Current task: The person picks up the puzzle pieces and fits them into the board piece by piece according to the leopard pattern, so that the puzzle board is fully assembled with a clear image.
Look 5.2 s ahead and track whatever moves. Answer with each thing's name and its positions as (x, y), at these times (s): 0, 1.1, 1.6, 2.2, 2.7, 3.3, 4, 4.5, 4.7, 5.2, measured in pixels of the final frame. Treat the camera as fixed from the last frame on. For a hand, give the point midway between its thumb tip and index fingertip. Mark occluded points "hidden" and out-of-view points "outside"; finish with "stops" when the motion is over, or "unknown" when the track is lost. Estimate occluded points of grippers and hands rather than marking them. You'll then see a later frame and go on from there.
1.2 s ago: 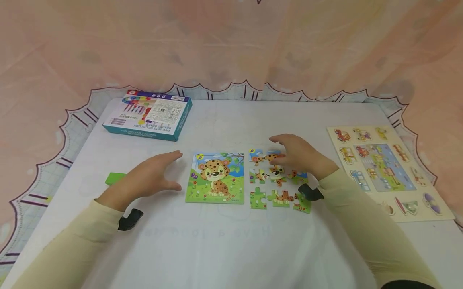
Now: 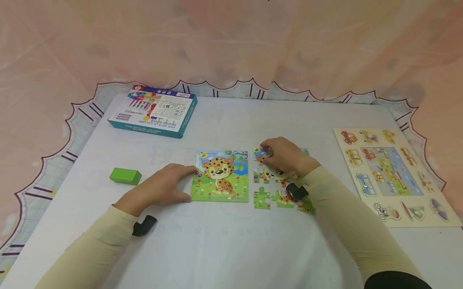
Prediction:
blue corner puzzle piece with yellow mark: (261, 154) (260, 153) (246, 155) (229, 157) (220, 157) (211, 158) (208, 157) stops
right hand: (256, 153) (255, 151) (242, 152) (224, 155) (216, 157) (209, 158) (206, 157) (202, 157) stops

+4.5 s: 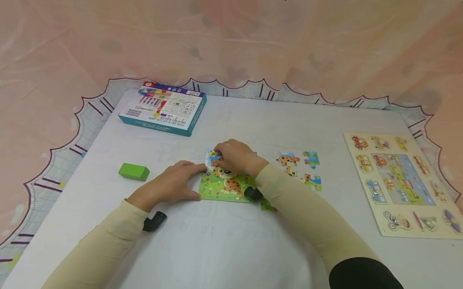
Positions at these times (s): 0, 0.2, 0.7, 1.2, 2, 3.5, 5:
puzzle piece with spotted leopard forehead: (289, 159) (289, 159) (289, 159) (289, 159) (289, 159) (288, 159) (279, 156)
right hand: (210, 157) (210, 156) (209, 155) (228, 150) (274, 154) (286, 156) (277, 153)

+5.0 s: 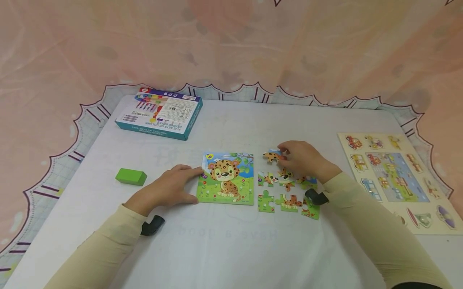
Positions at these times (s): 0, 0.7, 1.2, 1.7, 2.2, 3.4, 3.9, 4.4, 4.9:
puzzle piece with spotted leopard forehead: (273, 157) (255, 158) (243, 162) (236, 163) (230, 163) (226, 162) stops
right hand: (273, 155) (256, 156) (244, 158) (236, 160) (229, 161) (224, 161) stops

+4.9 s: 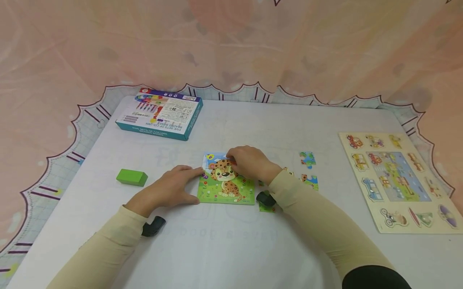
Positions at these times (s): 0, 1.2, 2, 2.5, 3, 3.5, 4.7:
blue corner puzzle piece with green leaves: (307, 158) (307, 158) (307, 158) (307, 158) (307, 158) (307, 157) (285, 156)
right hand: (224, 162) (260, 150) (295, 156) (301, 158) (304, 159) (303, 158) (281, 156)

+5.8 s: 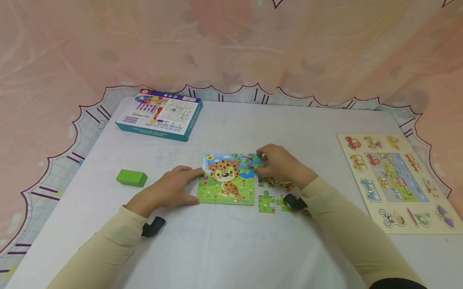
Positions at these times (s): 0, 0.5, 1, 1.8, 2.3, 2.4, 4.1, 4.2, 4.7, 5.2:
blue corner puzzle piece with green leaves: (255, 161) (248, 162) (245, 162) stops
right hand: (251, 161) (244, 162) (241, 163) (239, 164) (238, 164) (238, 164) (237, 166) (236, 166) (244, 161) (258, 166)

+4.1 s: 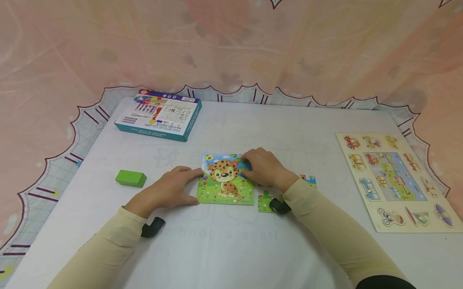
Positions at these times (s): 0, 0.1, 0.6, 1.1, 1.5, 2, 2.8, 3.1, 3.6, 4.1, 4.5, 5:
puzzle piece with flowers and leopard cheek: (264, 183) (264, 183) (264, 183) (264, 183) (266, 179) (266, 179) (266, 177) (264, 176) (250, 176) (231, 175) (224, 174) (219, 174)
right hand: (236, 166) (236, 166) (244, 161) (257, 166) (262, 173) (265, 177) (264, 177) (263, 176) (249, 176) (232, 176) (225, 176) (220, 176)

